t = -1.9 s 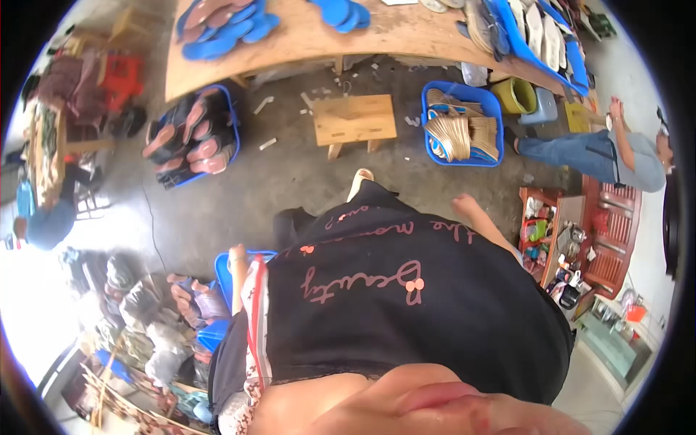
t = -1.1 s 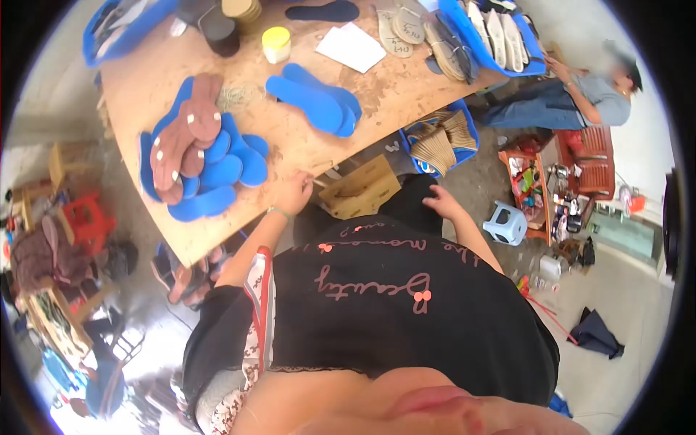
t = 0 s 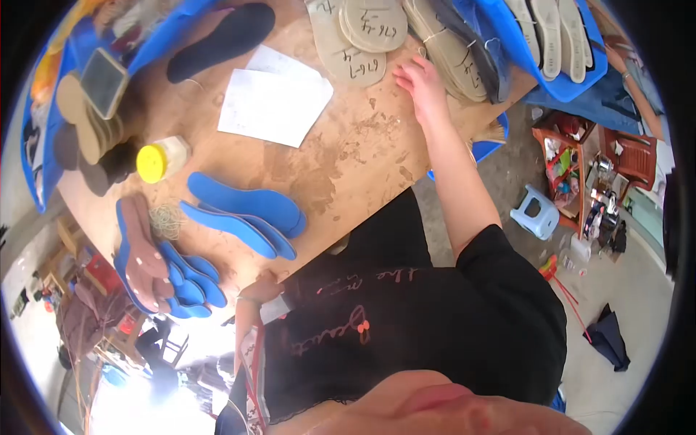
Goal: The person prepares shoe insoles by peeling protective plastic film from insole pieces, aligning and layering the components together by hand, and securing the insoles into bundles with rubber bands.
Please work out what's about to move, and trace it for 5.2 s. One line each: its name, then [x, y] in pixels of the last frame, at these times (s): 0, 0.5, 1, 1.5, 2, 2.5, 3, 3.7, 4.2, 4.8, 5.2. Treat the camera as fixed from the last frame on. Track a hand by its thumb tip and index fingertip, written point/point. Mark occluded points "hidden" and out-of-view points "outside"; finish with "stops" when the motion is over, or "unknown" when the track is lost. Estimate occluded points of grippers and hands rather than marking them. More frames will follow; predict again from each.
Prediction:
beige insole marked 676-7 -4: [346, 49] [346, 49] [346, 49] [330, 29] [357, 1] [318, 51] [339, 125] [335, 252] [258, 289] [248, 295] [242, 276]
bundle of beige insoles marked 676-4: [375, 16] [371, 17] [407, 10] [400, 9] stops
small stack of blue insoles: [245, 215] [245, 215] [245, 215] [245, 215] [245, 215] [245, 215] [245, 215] [245, 215] [245, 215] [230, 229] [214, 228]
pale rubber band: hidden hidden hidden hidden hidden hidden hidden [265, 234] [227, 307] [213, 298] [214, 285]
left hand: [283, 288]/[271, 277] [291, 284]/[267, 275] [295, 278]/[267, 274] [293, 275]/[268, 276] [278, 265]/[274, 274] [285, 280]/[277, 283] [283, 281]/[271, 290] [307, 291]/[303, 272] [250, 306]/[232, 299] [230, 310]/[225, 300] [237, 301]/[213, 290]
right hand: [404, 64]/[411, 57] [389, 37]/[391, 38] [437, 37]/[432, 34] [352, 56]/[365, 51] [385, 6]/outside [340, 19]/outside [384, 117]/[373, 104] [380, 254]/[360, 242] [312, 245]/[292, 210] [253, 251]/[248, 215] [260, 266]/[247, 245]

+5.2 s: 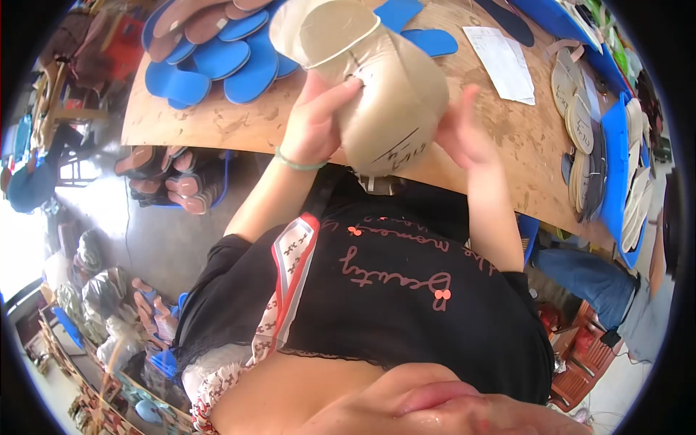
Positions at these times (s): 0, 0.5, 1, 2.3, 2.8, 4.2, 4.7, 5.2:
beige insole marked 676-7 -4: [375, 87] [439, 117] [498, 143] [473, 166] [474, 166] [465, 147] stops
bundle of dark gray insoles: [595, 174] [595, 174] [595, 174] [596, 190] [595, 191] [598, 176] [561, 141] [564, 147]
pale rubber band: [346, 46] [396, 66] [480, 100] [437, 131] stops
left hand: [353, 82]/[346, 41] [410, 103]/[409, 70] [494, 154]/[509, 120] [439, 167]/[434, 174] [440, 167]/[436, 174] [581, 147]/[570, 149] [537, 91]/[568, 116] [530, 99]/[567, 145]
right hand: [437, 96]/[409, 84] [513, 158]/[507, 144] [539, 184]/[535, 163] [588, 203]/[590, 207] [600, 204]/[596, 203] [583, 198]/[597, 191] [551, 209]/[567, 167] [565, 179]/[574, 159]

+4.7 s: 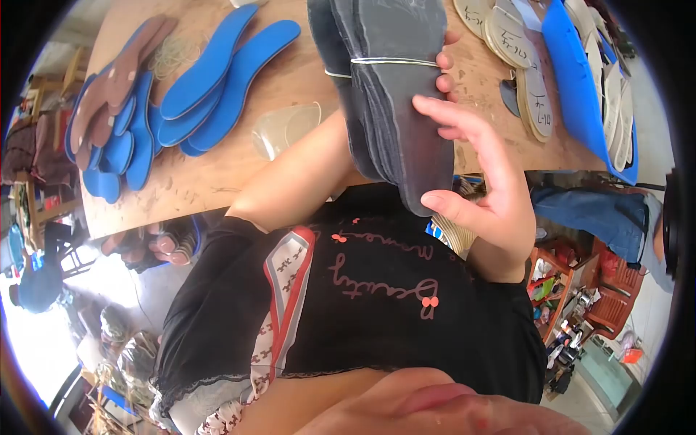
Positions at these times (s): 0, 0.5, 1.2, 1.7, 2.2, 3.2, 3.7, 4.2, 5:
beige insole marked 676-7 -4: [299, 128] [299, 128] [299, 128] [299, 128] [299, 128] [299, 128] [299, 128] [299, 128] [322, 221]
plain beige insole: hidden hidden [271, 136] [271, 136] [271, 136] [271, 136] [271, 136] [271, 136] [317, 139]
bundle of dark gray insoles: [391, 87] [436, 87] [458, 71] [475, 77] [549, 89] [542, 101] stops
left hand: [382, 29]/[451, 37] [397, 42]/[478, 74] [462, 85]/[439, 69] [474, 108]/[445, 67] [481, 115]/[483, 100] [360, 337]/[360, 334] [386, 334]/[377, 328] [355, 236]/[349, 223] [262, 143]/[261, 132]
right hand: [429, 190]/[437, 117] [461, 129]/[478, 90] [477, 114]/[490, 83] [508, 111]/[494, 93] [567, 100]/[563, 96] [465, 94]/[480, 81] [466, 95]/[480, 83] [452, 115]/[460, 103] [420, 186]/[415, 182]

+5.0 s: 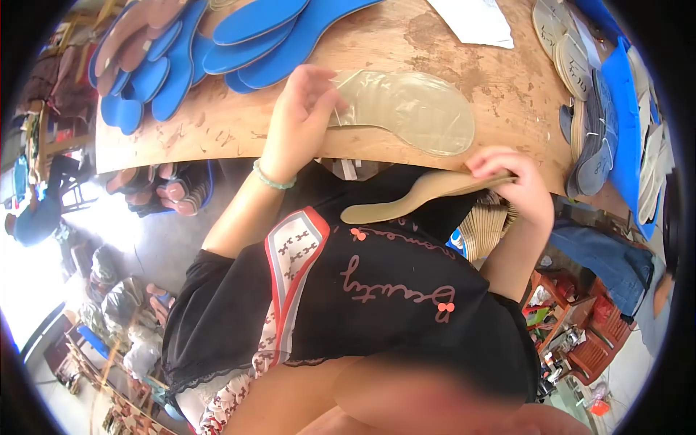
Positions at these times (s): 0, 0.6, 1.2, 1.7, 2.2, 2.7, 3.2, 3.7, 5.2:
beige insole marked 676-7 -4: [430, 190] [412, 170] [430, 172] [433, 136] [421, 167] [406, 117] [427, 122] [435, 109] [405, 121]
plain beige insole: [391, 105] [379, 111] [409, 105] [444, 64] [372, 39] stops
left hand: [332, 92]/[333, 81] [210, 183]/[221, 180] [383, 132]/[398, 99] [427, 69]/[431, 45] [444, 145]/[448, 133] [417, 39]/[431, 22] [432, 70]/[452, 14] [427, 72]/[459, 17] [425, 71]/[462, 37]
right hand: [485, 183]/[482, 177] [449, 165]/[462, 158] [461, 155]/[474, 153] [500, 120]/[496, 114] [477, 119]/[493, 90] [420, 135]/[436, 111] [441, 40]/[445, 39] [466, 32]/[460, 35] [468, 41]/[471, 46]

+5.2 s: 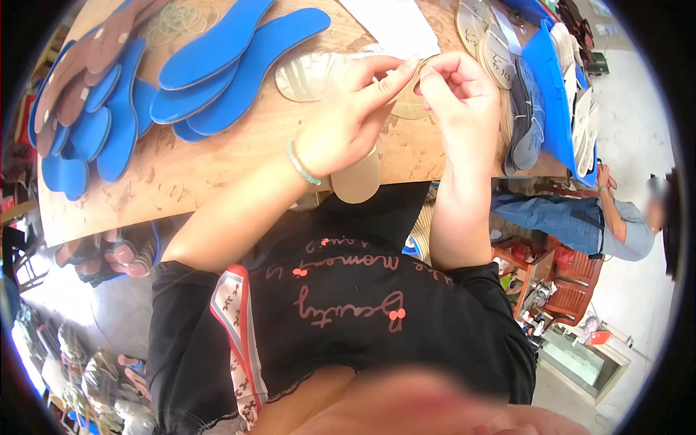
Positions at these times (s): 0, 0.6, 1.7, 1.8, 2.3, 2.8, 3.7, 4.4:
beige insole marked 676-7 -4: [368, 152] [362, 155] [373, 135] [373, 135] [372, 135] [368, 132] [363, 73] [316, 218]
clear plastic film with black writing: hidden hidden hidden hidden hidden [384, 85] [417, 129] hidden
left hand: [377, 101]/[413, 67] [372, 95]/[410, 62] [381, 90]/[392, 65] [382, 91]/[392, 66] [375, 79]/[386, 77] [364, 61]/[372, 71] [300, 20]/[314, 31] [355, 162]/[323, 183]
right hand: [420, 72]/[422, 76] [415, 72]/[403, 70] [401, 78]/[391, 73] [403, 78]/[393, 73] [382, 84]/[384, 88] [384, 90]/[382, 98] [447, 154]/[439, 170] [414, 275]/[420, 275]

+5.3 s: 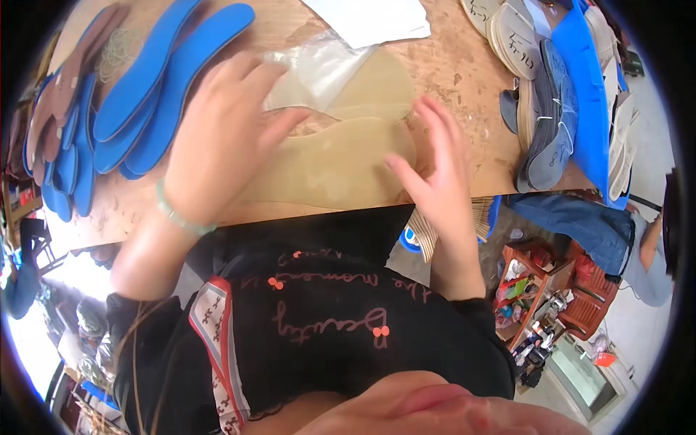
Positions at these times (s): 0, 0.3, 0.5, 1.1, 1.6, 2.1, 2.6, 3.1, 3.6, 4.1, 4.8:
plain beige insole: [343, 82] [351, 76] [322, 69] [274, 88] [288, 74] [345, 54] [264, 89] [275, 86] [286, 93] [286, 86] [232, 104]
small stack of blue insoles: [161, 92] [161, 92] [161, 92] [161, 92] [161, 92] [161, 92] [161, 92] [161, 92] [161, 92] [148, 100] [124, 110]
plain clear plastic film: [310, 74] [250, 75] [247, 69] [233, 203] [333, 121] [191, 247] [198, 265] [198, 265] [198, 265] hidden hidden
left hand: [295, 114]/[282, 68] [324, 80]/[315, 71] [212, 69]/[211, 55] [99, 244]/[96, 233] [238, 135]/[244, 108] [140, 264]/[134, 271] [174, 240]/[167, 215] [228, 144]/[216, 100] [216, 117]/[208, 71] [120, 116]/[90, 93] [111, 131]/[62, 117]
right hand: [397, 151]/[419, 109] [375, 107]/[378, 78] [374, 104]/[377, 79] [366, 107]/[373, 77] [361, 122]/[374, 79] [355, 122]/[375, 78] [311, 123]/[301, 91] [262, 117]/[264, 98] [244, 106]/[255, 103] [227, 128]/[248, 109] [197, 127]/[218, 61]

